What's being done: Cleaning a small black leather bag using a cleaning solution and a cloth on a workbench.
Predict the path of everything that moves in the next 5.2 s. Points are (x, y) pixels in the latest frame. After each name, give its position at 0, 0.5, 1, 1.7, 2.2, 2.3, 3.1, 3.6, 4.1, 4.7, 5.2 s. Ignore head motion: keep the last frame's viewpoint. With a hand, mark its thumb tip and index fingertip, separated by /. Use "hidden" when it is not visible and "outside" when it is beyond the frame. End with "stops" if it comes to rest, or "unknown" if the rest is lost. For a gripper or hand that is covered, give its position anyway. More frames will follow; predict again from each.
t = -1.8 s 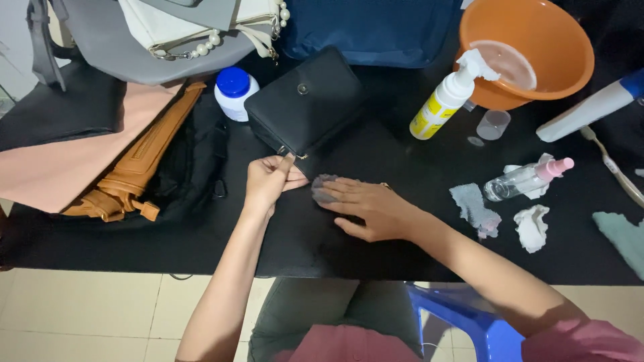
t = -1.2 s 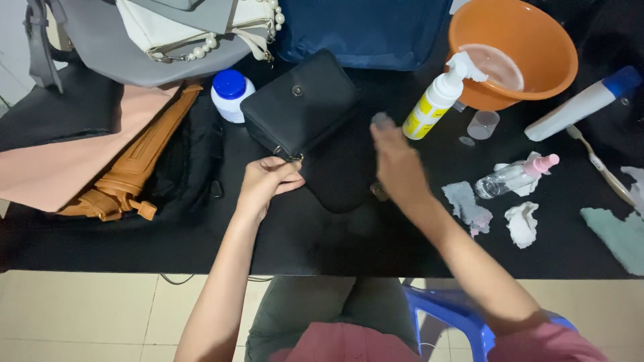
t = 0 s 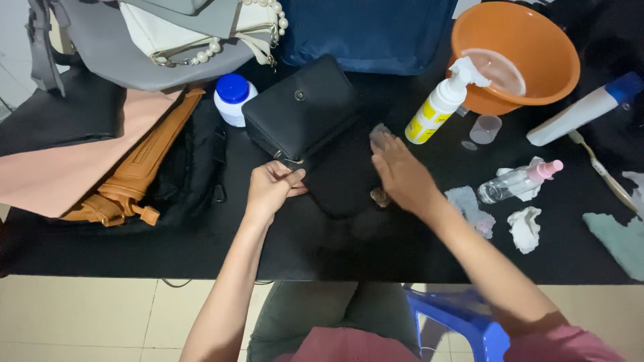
small grey wiping cloth: (381, 137) (351, 165) (318, 160) (315, 160) (308, 169) (318, 161) (372, 139) (343, 153) (301, 179) (338, 157) (372, 138)
left hand: (304, 170)/(298, 174) (302, 169)/(298, 174) (302, 166)/(296, 175) (297, 170)/(295, 177) (295, 173)/(296, 175) (297, 172)/(297, 175) (298, 172)/(299, 174) (295, 177)/(306, 174) (276, 156)/(297, 177) (304, 170)/(300, 175) (297, 169)/(294, 176)
right hand: (373, 159)/(369, 143) (346, 189)/(342, 178) (306, 192)/(299, 171) (323, 177)/(315, 172) (302, 203)/(295, 185) (316, 185)/(317, 169) (349, 158)/(359, 142) (330, 175)/(332, 159) (291, 209)/(286, 196) (320, 185)/(320, 164) (342, 161)/(356, 140)

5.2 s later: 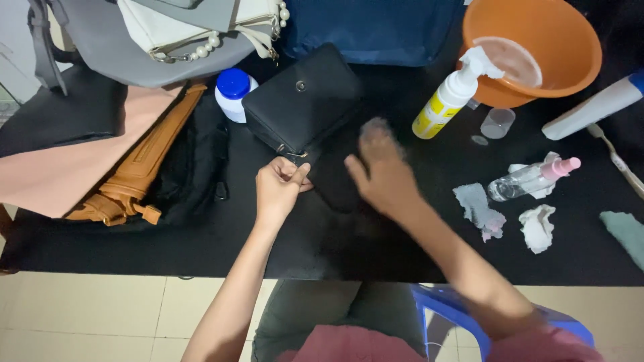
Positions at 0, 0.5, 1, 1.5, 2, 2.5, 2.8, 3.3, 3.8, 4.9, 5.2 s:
small grey wiping cloth: (377, 134) (378, 135) (331, 171) (332, 147) (310, 170) (383, 157) (335, 167) (375, 144) (357, 135) (326, 214) (386, 163)
left hand: (300, 165)/(298, 173) (314, 167)/(303, 173) (310, 166)/(304, 173) (304, 166)/(304, 170) (293, 172)/(301, 173) (314, 173)/(304, 174) (313, 173)/(303, 173) (317, 173)/(304, 176) (311, 172)/(303, 173) (317, 174)/(305, 175) (322, 174)/(304, 176)
right hand: (346, 158)/(361, 135) (340, 156)/(364, 134) (286, 212)/(315, 173) (307, 169)/(317, 150) (311, 196)/(301, 190) (419, 141)/(375, 144) (317, 206)/(317, 180) (343, 178)/(359, 147) (323, 154)/(335, 137) (337, 207)/(322, 229) (433, 144)/(386, 155)

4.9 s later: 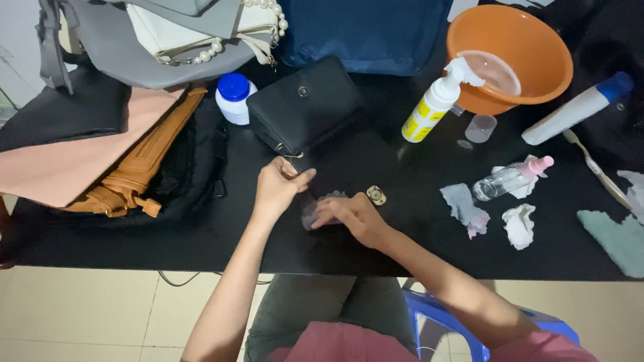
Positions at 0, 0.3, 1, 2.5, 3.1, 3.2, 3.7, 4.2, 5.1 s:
small grey wiping cloth: (320, 209) (376, 162) (337, 169) (349, 159) (368, 149) (376, 139) (305, 160) (360, 128) (303, 180)
left hand: (311, 173)/(300, 175) (316, 174)/(299, 176) (311, 174)/(296, 177) (312, 176)/(300, 178) (311, 179)/(303, 178) (310, 178)/(302, 177) (298, 184)/(296, 177) (305, 176)/(300, 175) (291, 171)/(297, 167)
right hand: (330, 202)/(316, 223) (419, 143)/(376, 155) (326, 204)/(319, 185) (336, 204)/(333, 168) (354, 187)/(352, 157) (358, 172)/(362, 144) (292, 199)/(287, 169) (351, 138)/(353, 138) (306, 203)/(290, 197)

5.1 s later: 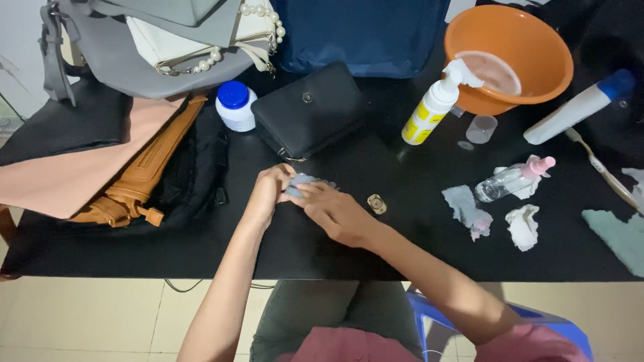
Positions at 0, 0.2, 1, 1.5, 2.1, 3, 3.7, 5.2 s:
small grey wiping cloth: (303, 185) (309, 206) (334, 165) (368, 155) (319, 190) (334, 170) (324, 182) (371, 136)
left hand: (291, 176)/(298, 172) (294, 171)/(302, 174) (306, 172)/(302, 181) (305, 172)/(303, 183) (303, 173)/(299, 182) (307, 176)/(306, 182) (308, 173)/(297, 187) (308, 175)/(309, 182)
right hand: (306, 208)/(291, 203) (334, 186)/(306, 192) (318, 201)/(320, 174) (354, 183)/(355, 159) (300, 236)/(300, 202) (317, 205)/(318, 180) (316, 219)/(307, 191) (337, 156)/(357, 135)

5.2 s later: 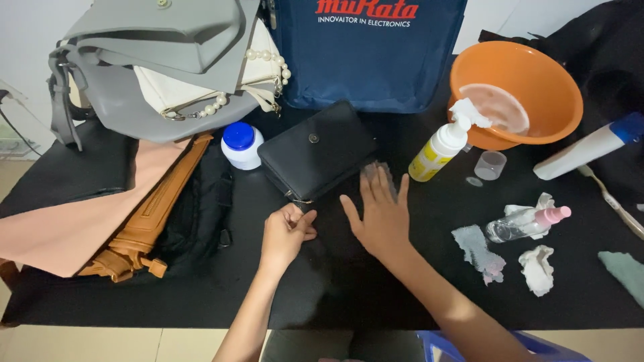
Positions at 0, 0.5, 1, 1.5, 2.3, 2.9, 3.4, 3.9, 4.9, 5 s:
small grey wiping cloth: (376, 177) (366, 183) (369, 177) (332, 206) (332, 201) (344, 198) (330, 221) (377, 178) (385, 171) (384, 177)
right hand: (342, 198)/(362, 174) (331, 206)/(350, 180) (347, 200)/(356, 181) (317, 239)/(315, 213) (313, 230)/(319, 204) (308, 218)/(320, 197) (320, 260)/(310, 236) (365, 203)/(365, 182) (371, 189)/(375, 168) (363, 197)/(371, 175)

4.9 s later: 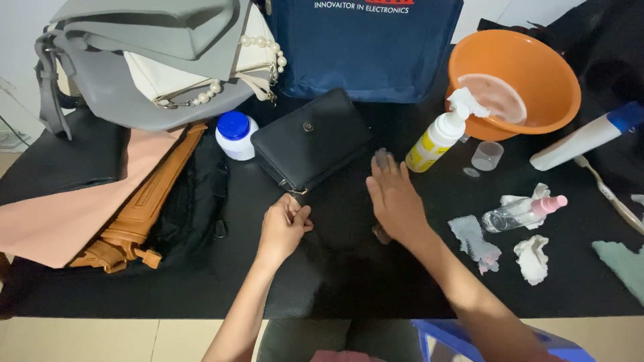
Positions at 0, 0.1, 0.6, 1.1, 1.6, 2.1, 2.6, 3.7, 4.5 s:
small grey wiping cloth: (382, 161) (381, 166) (335, 198) (353, 194) (388, 176) (325, 230) (390, 172) (371, 178) (351, 192)
right hand: (369, 178)/(372, 157) (360, 187)/(368, 165) (323, 231)/(321, 211) (330, 223)/(341, 203) (374, 190)/(378, 174) (300, 270)/(303, 243) (403, 186)/(394, 173) (379, 197)/(361, 188) (348, 208)/(348, 204)

